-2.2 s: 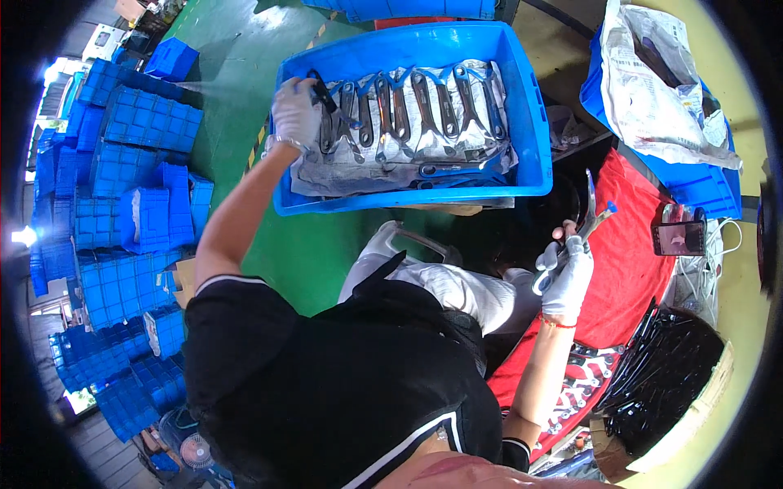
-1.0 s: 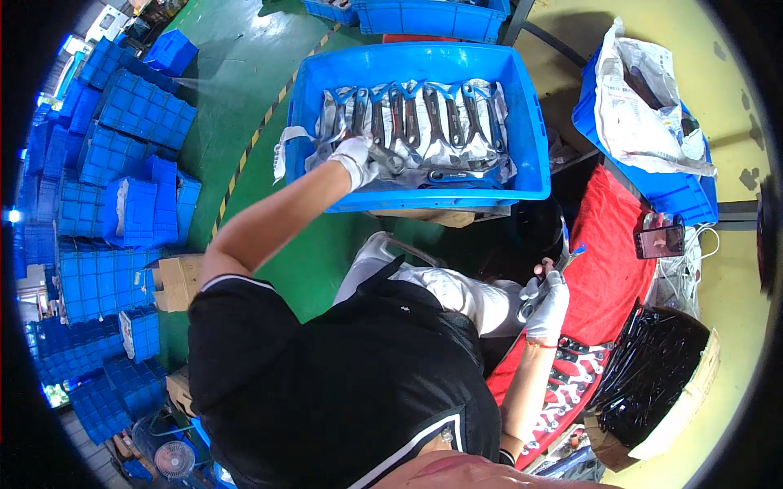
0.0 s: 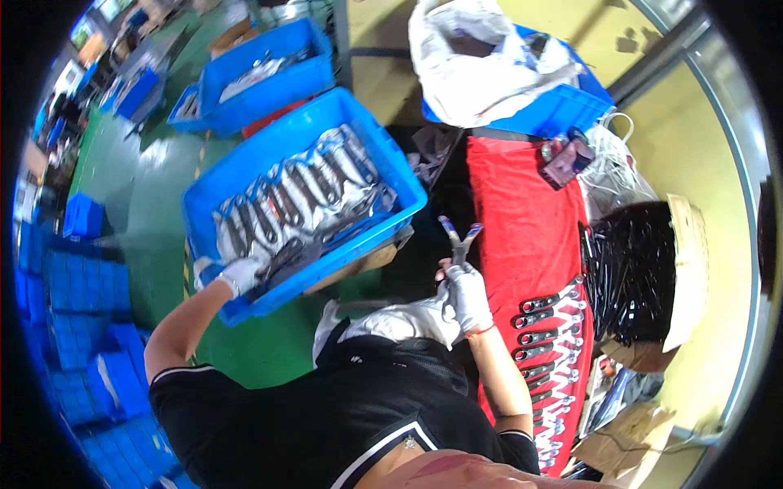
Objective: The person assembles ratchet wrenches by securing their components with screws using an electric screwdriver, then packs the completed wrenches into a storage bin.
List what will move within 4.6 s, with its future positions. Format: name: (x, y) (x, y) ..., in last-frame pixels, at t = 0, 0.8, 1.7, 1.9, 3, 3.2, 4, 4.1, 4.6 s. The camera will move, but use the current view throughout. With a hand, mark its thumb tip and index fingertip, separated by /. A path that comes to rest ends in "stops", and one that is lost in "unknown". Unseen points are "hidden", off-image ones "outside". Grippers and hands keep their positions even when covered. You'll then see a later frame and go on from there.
black-handled Y-shaped wrench: (459, 257) (499, 280) (376, 199) (345, 160) (346, 151) (339, 147) hidden hidden hidden
newspaper sheet with green photo: (483, 64) (501, 45) (303, 215) (308, 215) (290, 224) (291, 225) (281, 224) stops
black-handled Y-shaped wrench: (547, 301) (547, 301) (547, 301) (547, 301) (547, 301) (547, 301) (547, 301) (547, 301) (547, 278)
left hand: (263, 280)/(264, 266) outside (255, 159)/(250, 159) (262, 173)/(254, 174) (275, 231)/(263, 188) (273, 224)/(267, 186) (516, 281)/(536, 270) (535, 288)/(550, 276) (537, 283)/(545, 262)
right hand: (451, 265)/(444, 262) (492, 285)/(486, 284) (378, 210)/(391, 199) (354, 166)/(355, 150) (345, 147)/(351, 144) (346, 144)/(351, 135) (548, 308)/(553, 310) (549, 305)/(553, 309) (555, 293)/(557, 298)

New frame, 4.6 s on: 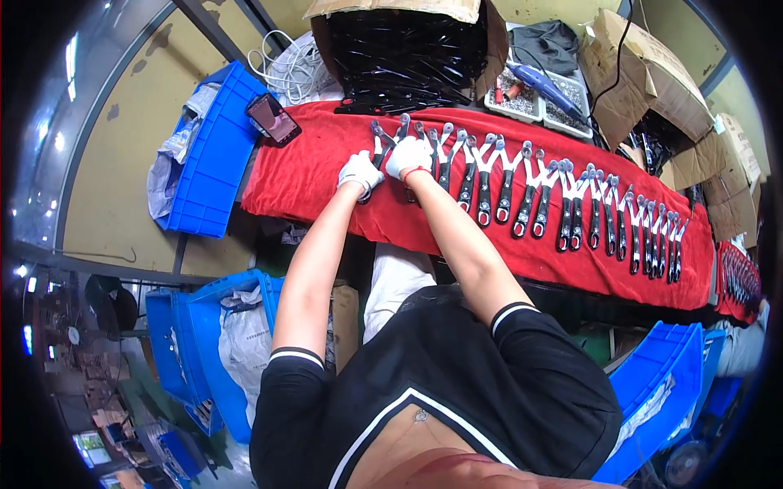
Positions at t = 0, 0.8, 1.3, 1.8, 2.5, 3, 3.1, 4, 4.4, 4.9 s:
black-handled Y-shaped wrench: (378, 159) (427, 150) (416, 151) (247, 325) (250, 338) stops
black-handled Y-shaped wrench: hidden hidden hidden (236, 346) (253, 360) (251, 368) stops
bunch of black-handled wrenches: (418, 159) (459, 177) (501, 176) (419, 176) (360, 217) (339, 257) (313, 279) (318, 283) (292, 369) (280, 420)
left hand: (383, 170)/(368, 156) (442, 164)/(418, 154) (421, 167)/(415, 167) (237, 323)/(244, 322) (247, 363)/(256, 364) (271, 306)/(266, 299) (317, 287)/(297, 274) (260, 371)/(254, 377) (256, 357)/(241, 358) (261, 418)/(265, 426)
right hand: (396, 153)/(408, 149) (440, 164)/(453, 129) (477, 169)/(485, 164) (399, 161)/(401, 159) (341, 210)/(346, 210) (323, 252)/(328, 254) (303, 271)/(307, 273) (297, 265)/(302, 272) (263, 301)/(254, 290) (320, 275)/(317, 275)

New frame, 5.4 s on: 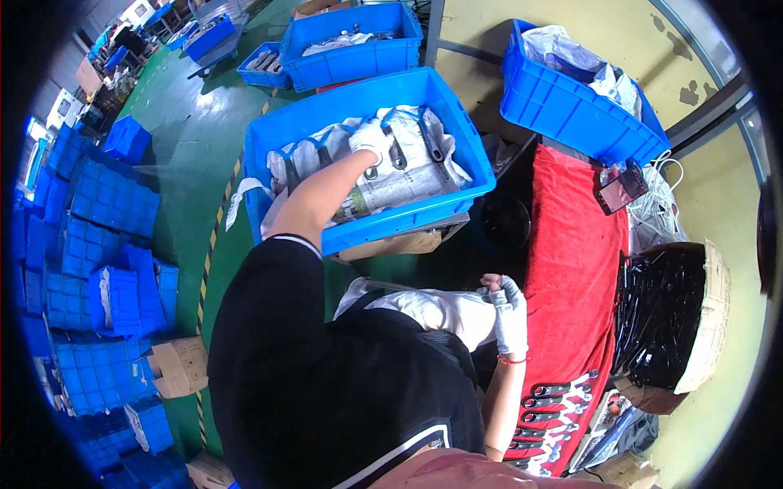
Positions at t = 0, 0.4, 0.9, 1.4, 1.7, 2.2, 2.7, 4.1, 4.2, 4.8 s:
black-handled Y-shaped wrench: (557, 389) (557, 389) (557, 389) (557, 389) (557, 389) (562, 369) (562, 331) (409, 137) stops
bunch of black-handled wrenches: hidden hidden hidden hidden hidden (557, 391) (553, 393) (529, 286) (548, 288) (532, 310)
left hand: (390, 132)/(377, 121) (357, 129)/(348, 126) (362, 129)/(348, 130) (357, 134)/(346, 139) (368, 110)/(345, 94) (565, 351)/(563, 350) (564, 339)/(560, 338) (487, 264)/(513, 265) (457, 203)/(473, 189) (431, 174)/(421, 133)
right hand: (496, 283)/(489, 278) (489, 295)/(484, 289) (484, 305)/(480, 298) (475, 318)/(476, 311) (556, 354)/(564, 358) (557, 369)/(557, 372) (556, 388)/(576, 389) (526, 281)/(514, 277) (555, 277)/(535, 275) (552, 301)/(527, 289)

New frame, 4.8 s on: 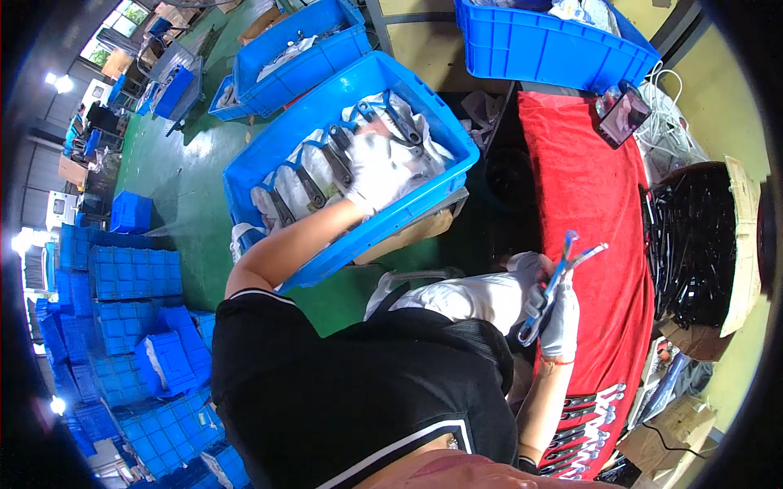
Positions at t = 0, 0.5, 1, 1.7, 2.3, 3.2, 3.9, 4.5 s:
black-handled Y-shaped wrench: hidden (581, 400) (586, 410) (585, 359) (408, 150) hidden hidden hidden
bunch of black-handled wrenches: hidden hidden hidden (593, 431) (576, 438) (456, 198) (399, 170) (411, 163)
left hand: (411, 163)/(386, 124) (351, 162)/(350, 147) (356, 186)/(328, 173) (581, 368)/(585, 360) (407, 164)/(419, 132) (369, 230)/(371, 185) (305, 236)/(311, 229) (407, 193)/(408, 164)
right hand: (573, 270)/(544, 260) (616, 350)/(625, 368) (603, 391)/(628, 391) (609, 382)/(607, 386) (586, 424)/(597, 430) (461, 211)/(460, 204) (411, 152)/(418, 135) (434, 150)/(421, 148)

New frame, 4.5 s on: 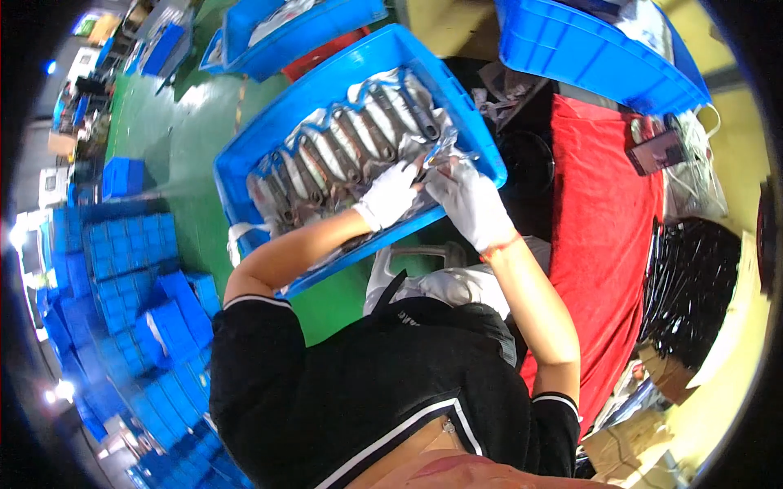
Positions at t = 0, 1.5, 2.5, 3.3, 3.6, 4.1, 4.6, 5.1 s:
newspaper sheet with blue and yellow advert: hidden outside outside (574, 138) (573, 248) (591, 341) (561, 363) (433, 235)
bunch of black-handled wrenches: (431, 164) (402, 187) hidden hidden hidden hidden hidden hidden
left hand: (421, 189)/(425, 157) (318, 226)/(319, 214) outside (531, 36)/outside (547, 167)/(540, 125) (490, 204)/(484, 173) (523, 324)/(540, 316) (375, 111)/(373, 94)
right hand: (460, 161)/(444, 153) (514, 279)/(504, 269) (538, 308)/(532, 300) (573, 203)/(596, 188) (600, 291)/(605, 276) (571, 322)/(570, 299) (548, 373)/(551, 349) (585, 406)/(587, 383)

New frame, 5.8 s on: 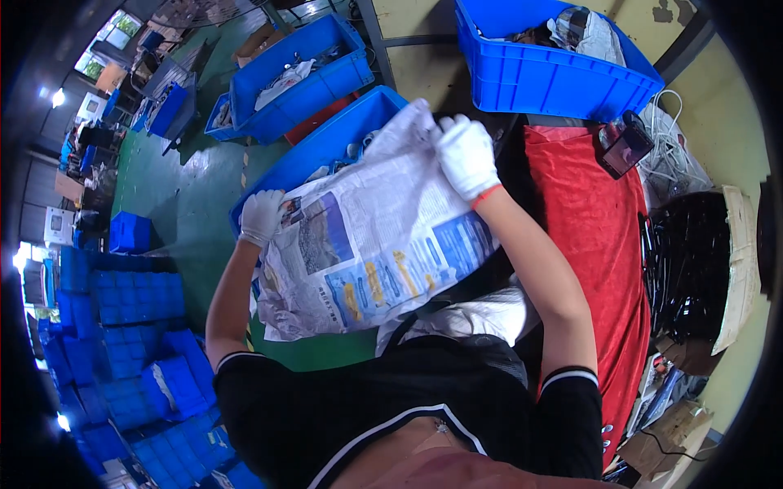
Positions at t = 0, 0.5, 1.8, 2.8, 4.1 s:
newspaper sheet with blue and yellow advert: (373, 238) (350, 203) (350, 214) (475, 305) (475, 305)
black-handled Y-shaped wrench: (570, 455) (570, 455) (570, 455) (589, 439) (566, 398)
black-handled Y-shaped wrench: (573, 470) (573, 470) (573, 470) (573, 470) (591, 432)
left hand: (291, 207)/(285, 199) (277, 207)/(277, 207) (359, 171)/(355, 145) (502, 314)/(532, 300) (592, 405)/(587, 410)
right hand: (440, 137)/(443, 133) (359, 162)/(340, 144) (397, 198)/(395, 172) (584, 440)/(585, 445) (575, 440)/(573, 432)

